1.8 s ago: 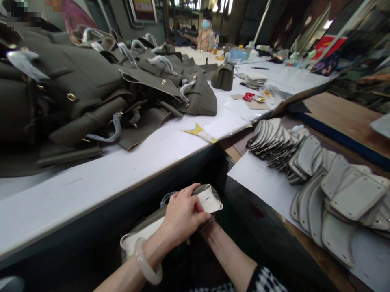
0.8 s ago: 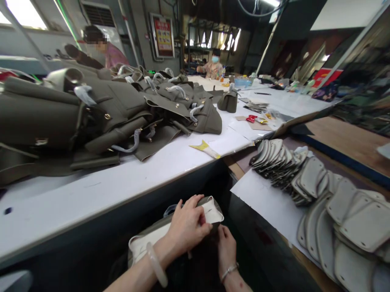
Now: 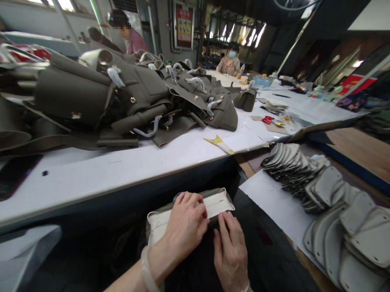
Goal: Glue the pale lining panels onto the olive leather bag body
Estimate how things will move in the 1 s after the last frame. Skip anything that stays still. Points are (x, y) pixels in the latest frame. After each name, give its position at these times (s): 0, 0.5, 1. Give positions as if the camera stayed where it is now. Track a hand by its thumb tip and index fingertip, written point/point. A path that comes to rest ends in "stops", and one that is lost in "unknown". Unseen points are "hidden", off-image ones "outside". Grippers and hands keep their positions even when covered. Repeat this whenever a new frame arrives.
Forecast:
left hand: (204, 216)/(205, 218) (192, 224)/(192, 231) (187, 226)/(188, 234)
right hand: (218, 232)/(219, 215) (208, 235)/(210, 219) (202, 238)/(203, 221)

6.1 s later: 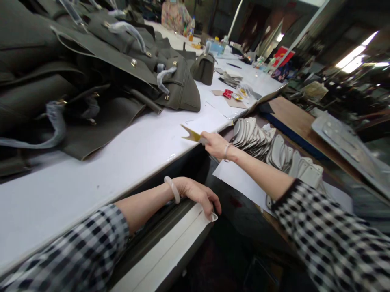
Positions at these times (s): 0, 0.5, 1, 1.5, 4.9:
olive leather bag with pale base panel: (165, 250) (168, 245) (173, 238) (175, 235) (175, 253)
yellow notched scraper tool: (198, 137) (241, 233) (230, 229) (223, 230) (222, 187)
left hand: (211, 223)/(221, 217) (215, 220)/(223, 214) (216, 217)/(221, 198) (213, 216)/(223, 197) (199, 200)/(196, 213)
right hand: (206, 147)/(200, 143) (232, 226)/(234, 234) (220, 222)/(225, 232) (215, 223)/(218, 236) (205, 189)/(207, 193)

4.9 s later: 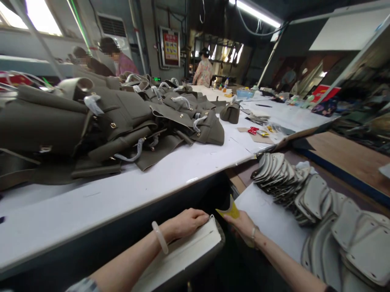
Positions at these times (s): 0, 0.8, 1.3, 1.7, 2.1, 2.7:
olive leather bag with pale base panel: (183, 258) (188, 251) (195, 249) (194, 253) (181, 265) (177, 261)
yellow notched scraper tool: (235, 215) (220, 210) (219, 213) (221, 217) (224, 234) (228, 215)
left hand: (209, 217)/(206, 231) (210, 221)/(204, 199) (210, 217)/(207, 222) (211, 219)/(208, 224) (213, 219)/(210, 233) (211, 218)/(213, 220)
right hand: (219, 214)/(222, 220) (205, 198)/(214, 203) (202, 201)/(210, 205) (203, 204)/(212, 209) (209, 211)/(217, 223) (218, 212)/(215, 219)

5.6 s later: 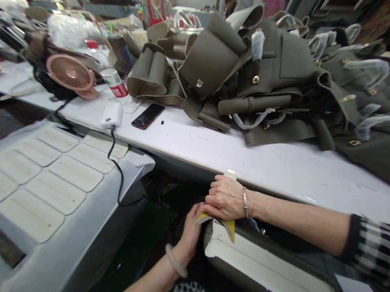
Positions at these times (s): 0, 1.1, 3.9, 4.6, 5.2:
olive leather bag with pale base panel: (262, 264) (268, 266) hidden (272, 264) (283, 263)
yellow notched scraper tool: (224, 213) (233, 220) (210, 279) (211, 276) (219, 274)
left hand: (204, 204)/(210, 206) (215, 231)/(217, 236) unknown
right hand: (200, 209)/(215, 206) (208, 216)/(222, 215) (215, 260)/(191, 253) (209, 252)/(189, 250) (212, 252)/(192, 265)

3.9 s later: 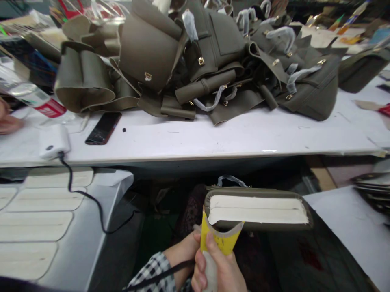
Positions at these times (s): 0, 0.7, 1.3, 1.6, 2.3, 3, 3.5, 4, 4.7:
olive leather bag with pale base panel: hidden (259, 211) (263, 204) (263, 198) (265, 214) (263, 212) (263, 210) (253, 214) (250, 214)
yellow notched scraper tool: (216, 247) (217, 245) (223, 240) (227, 235) (260, 250) (272, 167) (276, 139) stops
right hand: (214, 231)/(195, 237) (209, 227)/(193, 236) (211, 226)/(199, 245) (212, 225)/(202, 250) (247, 235)/(230, 242) unknown

